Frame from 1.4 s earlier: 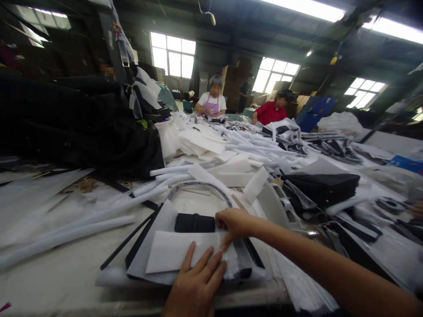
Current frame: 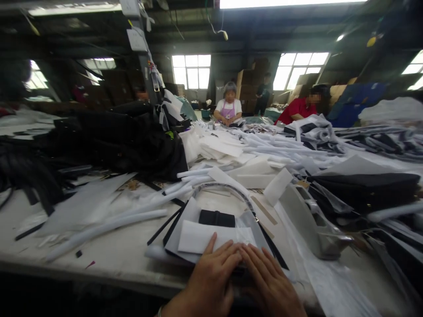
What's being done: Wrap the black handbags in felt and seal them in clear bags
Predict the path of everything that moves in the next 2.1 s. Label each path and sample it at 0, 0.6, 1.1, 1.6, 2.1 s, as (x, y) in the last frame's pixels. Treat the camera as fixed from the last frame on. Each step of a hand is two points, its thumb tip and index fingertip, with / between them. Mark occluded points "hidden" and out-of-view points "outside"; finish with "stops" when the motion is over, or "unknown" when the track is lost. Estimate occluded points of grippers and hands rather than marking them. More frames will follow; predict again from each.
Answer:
black handbag wrapped in white felt: (215, 232) (223, 230) (225, 231) (218, 218) (220, 216)
left hand: (224, 285)/(247, 258) (195, 254)/(210, 242) (195, 260)/(211, 243) (192, 248)/(200, 230) (197, 245)/(204, 227)
right hand: (252, 278)/(240, 256) (268, 253)/(250, 242) (220, 283)/(219, 279) (216, 278)/(215, 262) (313, 265)/(309, 263)

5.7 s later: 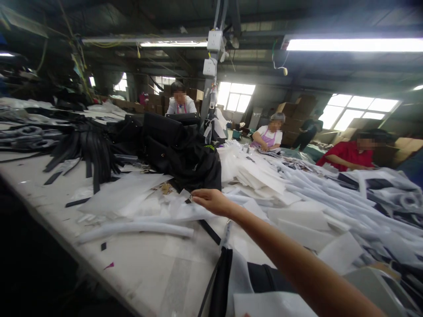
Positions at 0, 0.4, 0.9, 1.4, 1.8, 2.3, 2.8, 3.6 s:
translucent plastic strip: hidden hidden (232, 235) (254, 268) outside outside outside outside
right hand: (195, 199)/(193, 198) (236, 235)/(238, 230) (231, 220)/(232, 220) (241, 218)/(242, 214) outside outside outside/(273, 311) (275, 296)/(263, 279)

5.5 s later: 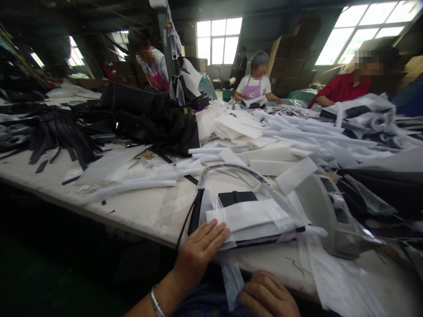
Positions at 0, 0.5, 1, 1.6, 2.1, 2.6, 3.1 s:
translucent plastic strip: (229, 260) (225, 264) (226, 262) (225, 256) (219, 228) (219, 220) (221, 218)
left hand: (217, 243)/(229, 232) (217, 244)/(229, 232) (217, 243)/(229, 230) (217, 245)/(229, 232) (211, 249)/(222, 238) (209, 249)/(220, 242) (209, 250)/(224, 238)

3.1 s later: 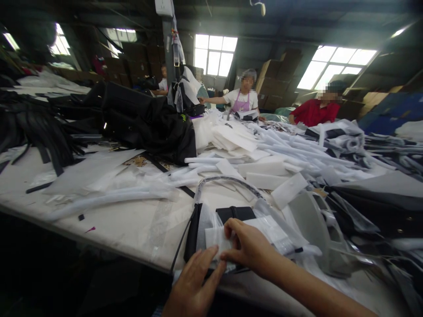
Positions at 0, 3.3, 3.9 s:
black handbag wrapped in white felt: (242, 231) (239, 234) (231, 237)
right hand: (227, 255)/(228, 239) (352, 290)/(343, 283) (230, 261)/(225, 263)

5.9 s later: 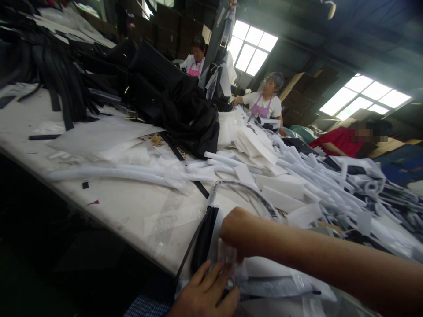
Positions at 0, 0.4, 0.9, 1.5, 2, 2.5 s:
black handbag wrapped in white felt: (254, 262) (255, 255) (257, 253) (252, 255) (250, 252) (249, 258)
piece of clear tape: (227, 255) (228, 251) (229, 245) (229, 239) stops
left hand: (233, 296)/(235, 289) (233, 298)/(235, 289) (233, 297)/(234, 286) (219, 290)/(233, 285) (217, 287)/(231, 282) (205, 292)/(230, 283)
right hand: (244, 259)/(234, 246) (236, 246)/(235, 240) (230, 246)/(234, 225) (231, 266)/(222, 204) (229, 231)/(224, 203) (230, 251)/(225, 203)

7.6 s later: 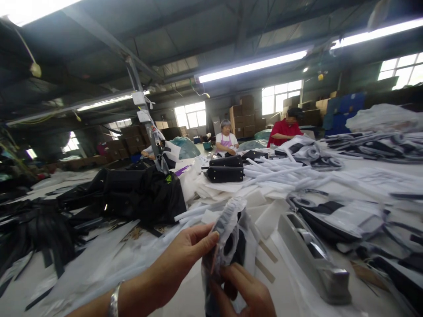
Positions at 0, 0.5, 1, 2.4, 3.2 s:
black handbag wrapped in white felt: (229, 255) (233, 262) (227, 259) (216, 273) (207, 270)
brown cardboard strip: (268, 252) (267, 248) (266, 249) hidden (202, 232)
left hand: (223, 232)/(235, 236) (214, 227)/(221, 220) (213, 224)/(221, 218) (221, 233)/(225, 222) (209, 231)/(210, 223)
right hand: (216, 285)/(212, 282) (260, 262)/(257, 258) (266, 259)/(264, 262) (218, 225)/(211, 230) (229, 235)/(221, 224)

